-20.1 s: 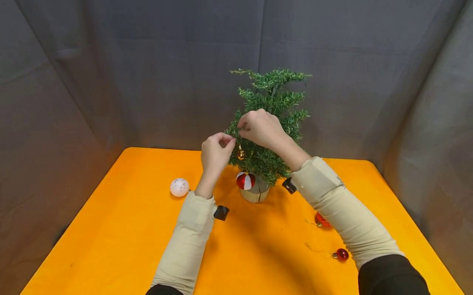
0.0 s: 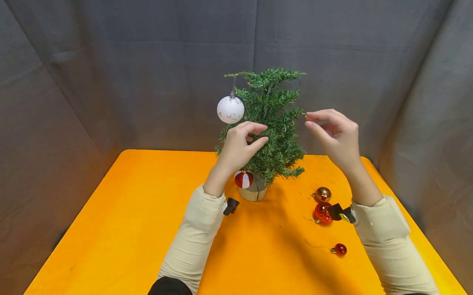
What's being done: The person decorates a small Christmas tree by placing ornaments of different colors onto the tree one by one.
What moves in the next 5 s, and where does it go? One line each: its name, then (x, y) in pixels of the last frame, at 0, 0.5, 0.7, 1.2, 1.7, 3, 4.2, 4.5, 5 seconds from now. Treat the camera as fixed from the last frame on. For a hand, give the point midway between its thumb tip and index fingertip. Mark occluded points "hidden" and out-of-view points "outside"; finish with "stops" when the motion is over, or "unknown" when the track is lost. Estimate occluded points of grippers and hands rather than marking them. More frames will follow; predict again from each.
small dark red ball ornament: (340, 250) (340, 250) (340, 250) (340, 250) (340, 250) (340, 250) (340, 249) (343, 242) (338, 228)

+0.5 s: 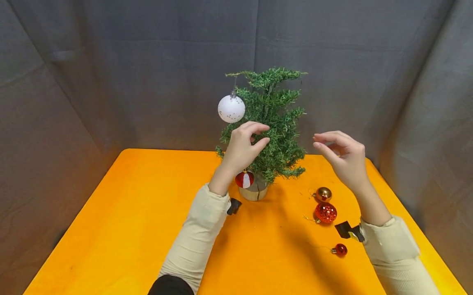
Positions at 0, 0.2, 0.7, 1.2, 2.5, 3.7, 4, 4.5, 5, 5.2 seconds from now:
small dark red ball ornament: (341, 250) (341, 250) (341, 250) (341, 250) (341, 250) (340, 249) (343, 243) (338, 229) (335, 215) (334, 208)
right hand: (313, 142) (315, 150) (323, 169) (328, 187) (335, 231) (332, 242) (334, 236) (332, 224) (328, 210) (326, 204)

